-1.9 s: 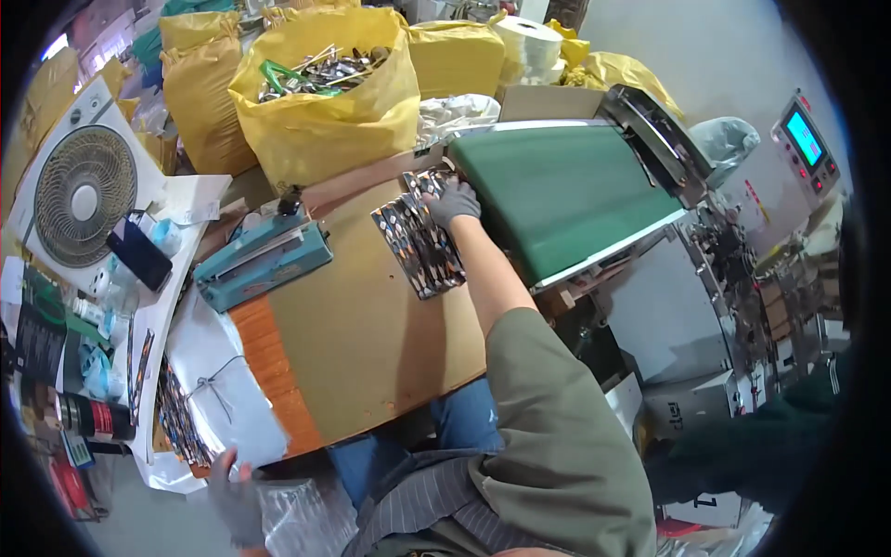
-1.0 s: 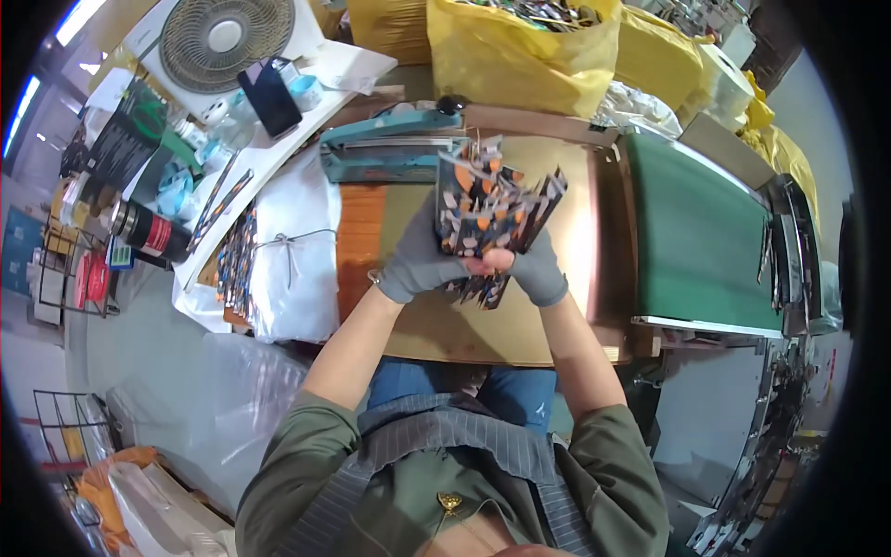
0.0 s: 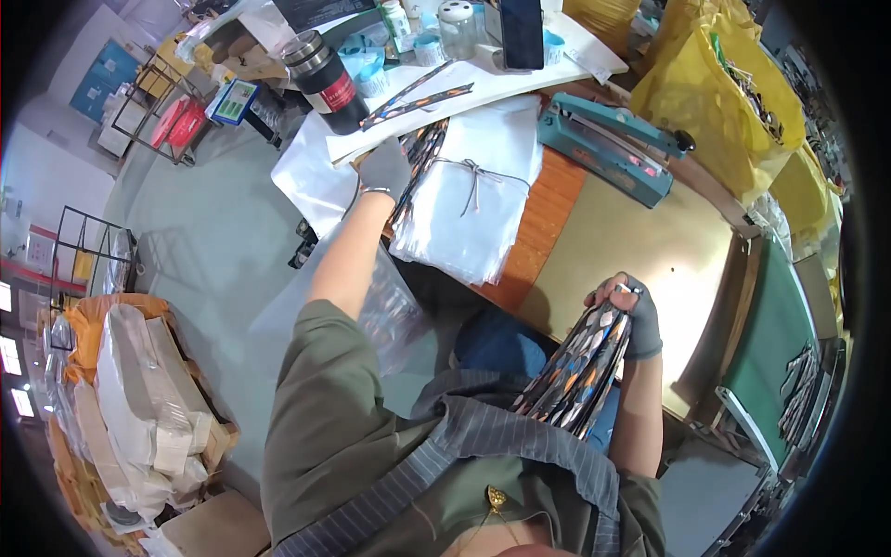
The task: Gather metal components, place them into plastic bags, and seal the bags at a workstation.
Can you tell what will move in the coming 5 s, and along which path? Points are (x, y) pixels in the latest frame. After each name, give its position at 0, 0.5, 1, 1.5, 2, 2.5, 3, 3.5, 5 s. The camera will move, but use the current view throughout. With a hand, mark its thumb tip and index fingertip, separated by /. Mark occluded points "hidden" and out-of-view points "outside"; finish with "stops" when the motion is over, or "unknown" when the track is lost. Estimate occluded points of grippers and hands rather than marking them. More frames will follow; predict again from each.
bundle of patterned wrapped chopsticks: (582, 365) (568, 359) (566, 375) (583, 376) (588, 389) (641, 316) (666, 272) (664, 288) (572, 203)
clear plastic bag: hidden hidden (454, 207) (559, 256) (642, 297) (643, 312) (670, 265) (665, 288) (575, 198)
left hand: (401, 154)/(393, 152) (488, 328)/(491, 340) (436, 219)/(429, 216) (536, 208)/(549, 224) (605, 327)/(581, 331) (664, 261)/(654, 251) (669, 209)/(663, 204) (711, 243)/(705, 232) (583, 185)/(580, 173)
right hand: (618, 297)/(607, 294) (599, 291)/(582, 252) (607, 302)/(597, 283) (629, 313)/(622, 299) (635, 324)/(619, 312) (694, 306)/(705, 301) (743, 262)/(742, 257) (712, 260)/(714, 262) (598, 269)/(648, 244)

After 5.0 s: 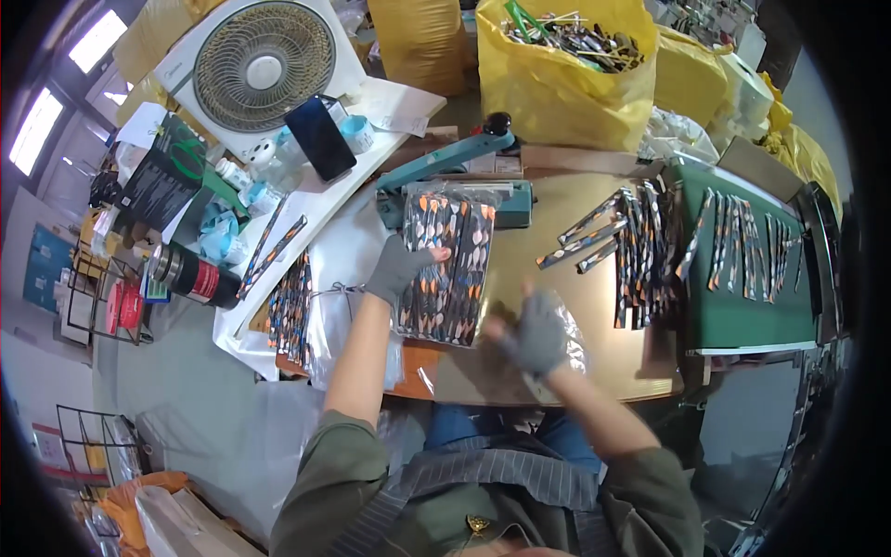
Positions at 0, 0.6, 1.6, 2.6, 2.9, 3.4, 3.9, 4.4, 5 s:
clear plastic bag: (445, 262) (445, 280) stops
clear plastic bag: (560, 334) (564, 340) (512, 354) (478, 229) (551, 250) (541, 268) (524, 294) (498, 335) (547, 415)
bundle of patterned wrapped chopsticks: (640, 251) (640, 251) (640, 251) (624, 249) (624, 252) (589, 237) (561, 333) (541, 424) (544, 426)
left hand: (443, 249)/(439, 235) (525, 341)/(524, 341) (409, 278)/(413, 266) (540, 243)/(523, 225) (620, 237)/(590, 226) (604, 264)/(579, 219) (566, 377)/(583, 315) (548, 364)/(560, 327) (552, 402)/(534, 395)
right hand: (494, 320)/(532, 270) (604, 333)/(595, 336) (588, 398)/(587, 398) (674, 200)/(706, 190) (647, 225)/(677, 231) (605, 259)/(596, 240) (554, 352)/(588, 269) (547, 342)/(517, 328) (567, 393)/(581, 385)

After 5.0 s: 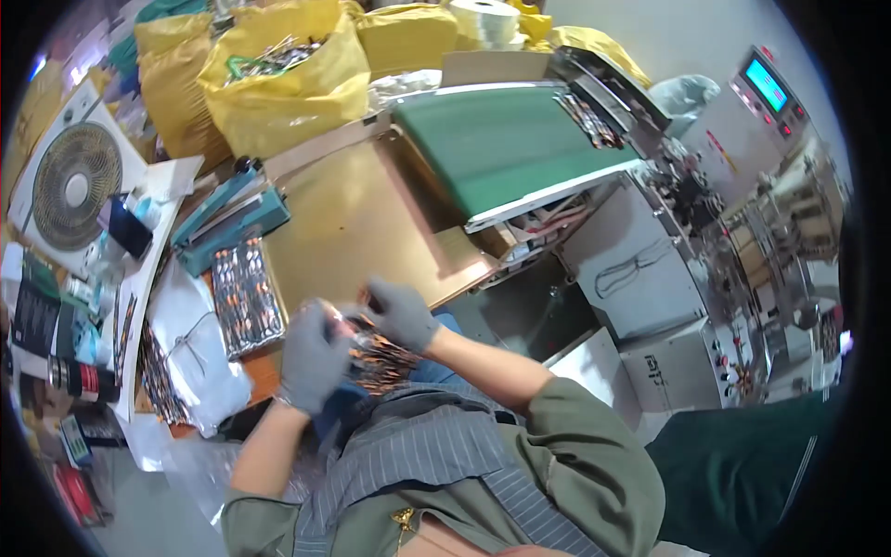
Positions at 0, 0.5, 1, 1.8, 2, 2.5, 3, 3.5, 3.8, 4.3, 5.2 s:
clear plastic bag: (365, 341) (342, 222) (299, 258) (268, 267) (270, 273) (264, 284) (229, 288) stops
bundle of patterned wrapped chopsticks: (376, 355) (340, 226) (293, 260) (265, 267) (268, 274) (263, 284) (229, 288) stops
patterned chopstick packets with torn wrapper: hidden hidden hidden hidden hidden hidden hidden hidden hidden (634, 114) (374, 138)
left hand: (343, 319)/(327, 322) (290, 200)/(292, 198) (278, 201)/(285, 191) (249, 239)/(251, 240) (251, 244)/(254, 248) (245, 254)/(245, 255) (187, 298)/(177, 289) (238, 367)/(232, 372) (248, 359)/(249, 369) (322, 322)/(316, 332) (360, 176)/(382, 204)
right hand: (359, 310)/(374, 300) (385, 166)/(385, 156) (320, 199)/(333, 185) (244, 163)/(253, 157) (260, 174)/(269, 174) (262, 197)/(272, 187) (531, 372)/(555, 369) (604, 87)/(604, 87) (594, 98)/(593, 102) (651, 128)/(651, 129) (410, 95)/(409, 112)

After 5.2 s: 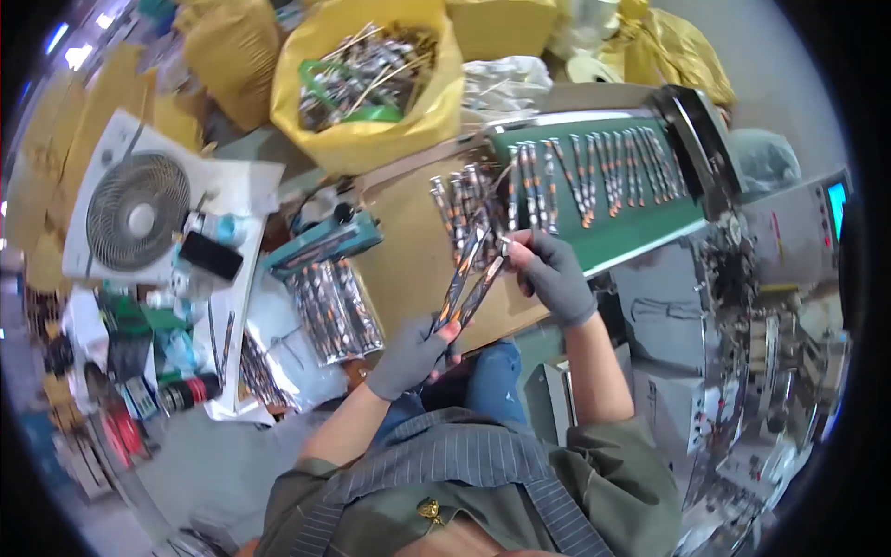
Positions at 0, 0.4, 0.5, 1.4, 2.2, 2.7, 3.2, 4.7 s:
patterned chopstick packets with torn wrapper: (471, 283) (406, 370) (414, 381) (421, 413) (469, 397) (454, 336) (417, 364) hidden
bare wooden chopsticks: hidden (424, 340) (426, 352) (510, 294) (507, 379) (705, 384) hidden hidden
bundle of patterned wrapped chopsticks: (536, 188) (536, 188) (536, 188) (536, 188) (536, 188) (536, 188) (536, 188) (483, 205)
left hand: (457, 324)/(470, 330) (410, 378)/(426, 393) (417, 389)/(433, 402) (417, 418)/(435, 434) (466, 410)/(472, 423) (441, 352)/(448, 357) (428, 356)/(443, 368) (397, 323)/(400, 317)
right hand: (508, 254)/(503, 259) (417, 374)/(413, 372) (432, 375)/(424, 369) (573, 275)/(560, 260) (488, 369)/(475, 362) (712, 370)/(711, 367) (716, 357)/(728, 365) (476, 198)/(507, 180)

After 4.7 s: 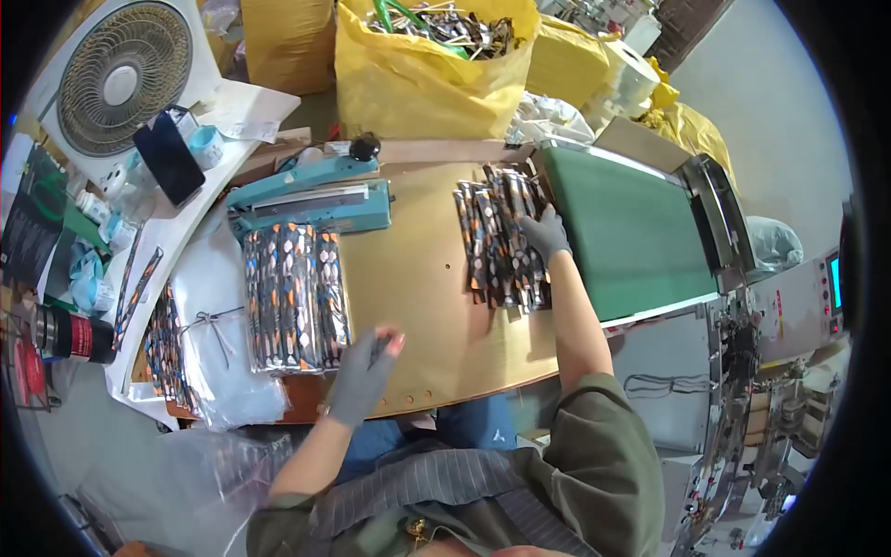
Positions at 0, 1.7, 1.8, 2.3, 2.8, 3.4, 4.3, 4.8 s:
bundle of patterned wrapped chopsticks: (504, 237) (433, 486) (440, 487) (418, 477) (431, 446) (448, 458) (434, 331) (464, 345)
clear plastic bag: hidden hidden hidden hidden (339, 359) (425, 347) (434, 332) (460, 330)
left hand: (396, 338)/(399, 333) (256, 392)/(267, 375) (255, 392)/(259, 376) (273, 266)/(269, 256) (397, 351)/(398, 355) (423, 416)/(408, 419) (365, 278)/(362, 269) (379, 287)/(371, 292)
right hand: (516, 215)/(547, 209) (429, 395)/(423, 397) (437, 393)/(427, 397) (399, 396)/(360, 366) (410, 358)/(396, 349) (464, 351)/(423, 349) (487, 247)/(485, 240) (540, 235)/(525, 236)

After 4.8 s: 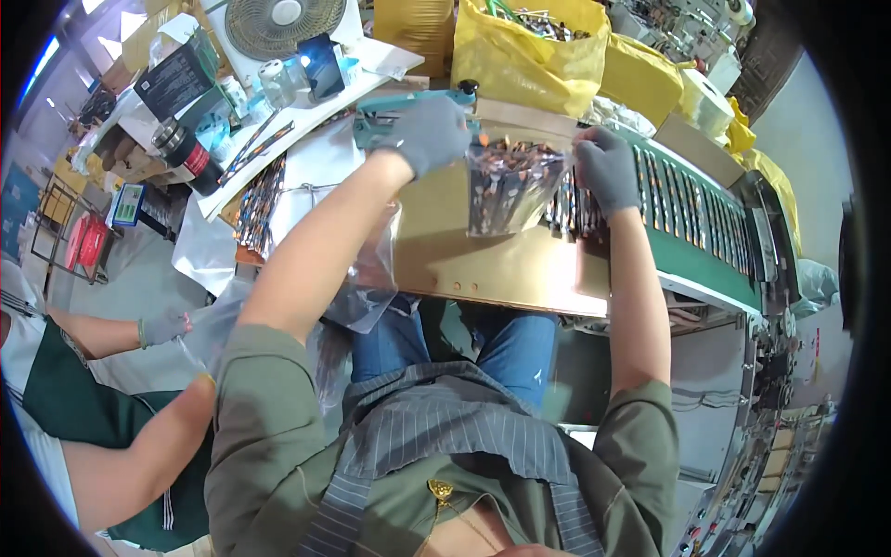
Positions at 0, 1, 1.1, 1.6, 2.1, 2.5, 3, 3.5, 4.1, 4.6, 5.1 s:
teal heat sealer: (397, 117) (397, 117) (397, 117) (397, 117) (405, 103) (411, 118) (411, 114) (419, 118) stops
bundle of patterned wrapped chopsticks: (512, 184) (512, 160) (494, 176) (460, 172) (425, 187) (414, 191) (406, 187) (399, 195) stops
clear plastic bag: (512, 181) (512, 157) (494, 173) (459, 168) (426, 180) (414, 185) (406, 183) (399, 192) stops
clear plastic bag: (369, 272) (369, 272) (369, 272) (369, 272) (369, 272) (369, 272) (369, 272) (498, 198) (517, 238) (495, 208) (452, 164)
left hand: (462, 140)/(455, 148) (471, 136)/(470, 135) (456, 128)/(451, 132) (467, 128)/(456, 95) (431, 160)/(428, 158) (415, 157)/(413, 163) (405, 158)/(403, 163) (448, 171)/(431, 152) (498, 200)/(491, 205) (483, 203)/(465, 202) (442, 161)/(452, 147)
right hand: (579, 140)/(571, 146) (567, 109)/(565, 106) (558, 131)/(556, 130) (487, 129)/(500, 127) (444, 62)/(458, 64) (467, 105)/(475, 108) (459, 110)/(481, 107) (493, 171)/(495, 172) (564, 175)/(554, 178) (508, 227)/(515, 234) (544, 169)/(560, 155)

